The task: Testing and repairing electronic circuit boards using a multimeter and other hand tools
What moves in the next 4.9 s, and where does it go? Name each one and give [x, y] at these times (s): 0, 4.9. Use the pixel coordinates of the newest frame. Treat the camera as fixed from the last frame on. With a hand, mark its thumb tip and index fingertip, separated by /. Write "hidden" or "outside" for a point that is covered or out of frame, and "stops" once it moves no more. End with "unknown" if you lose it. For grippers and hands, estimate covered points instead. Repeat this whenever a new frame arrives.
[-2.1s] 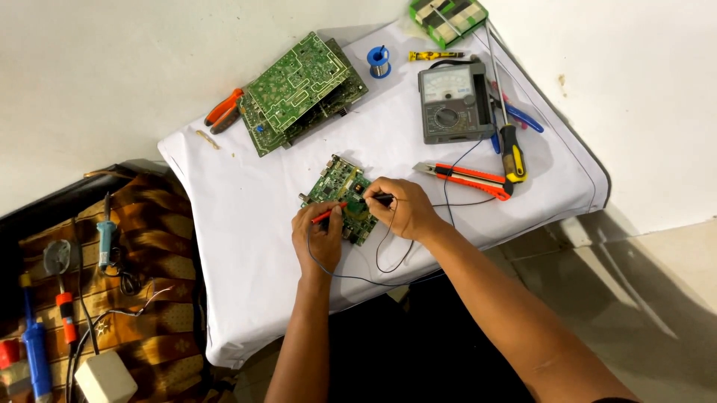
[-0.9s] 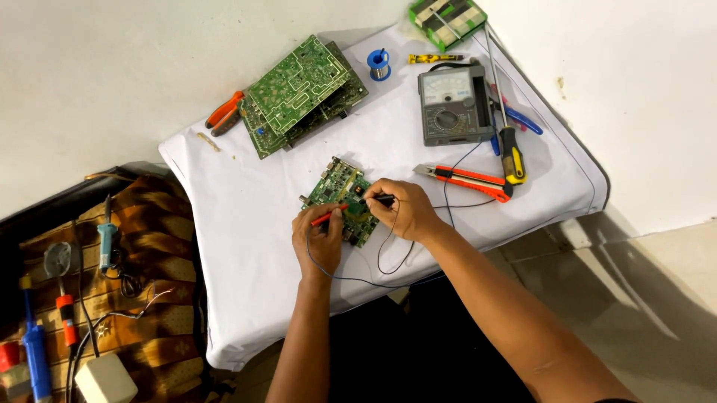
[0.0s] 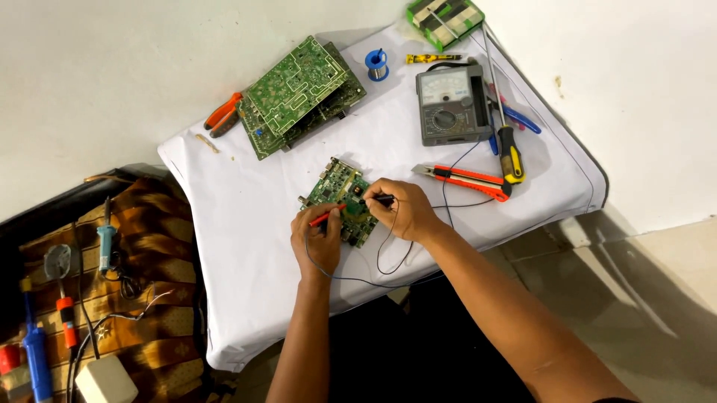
black multimeter probe: [381, 198] [390, 183]
right hand: [369, 204]/[369, 200] [377, 182]/[380, 184]

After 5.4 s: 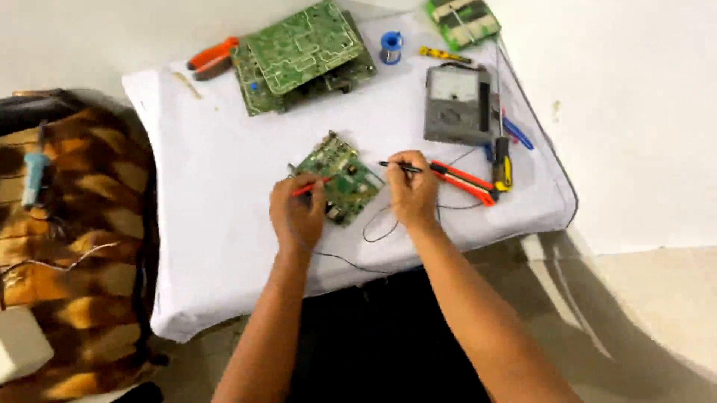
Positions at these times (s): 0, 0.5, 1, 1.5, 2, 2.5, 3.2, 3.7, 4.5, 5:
red multimeter probe: [308, 188] [312, 190] [315, 189] [311, 189] [323, 197] [327, 198] [324, 196] [327, 196] stops
black multimeter probe: [406, 168] [391, 178] [395, 174] [393, 178] [386, 186] stops
left hand: [320, 185]/[319, 182] [325, 184]/[323, 184] [327, 186]/[325, 183] [323, 182]/[321, 179] [337, 196]/[334, 194] stops
right hand: [390, 167]/[389, 164] [375, 177]/[375, 174] [381, 175]/[380, 174] [377, 178]/[376, 176] [371, 190]/[369, 188] stops

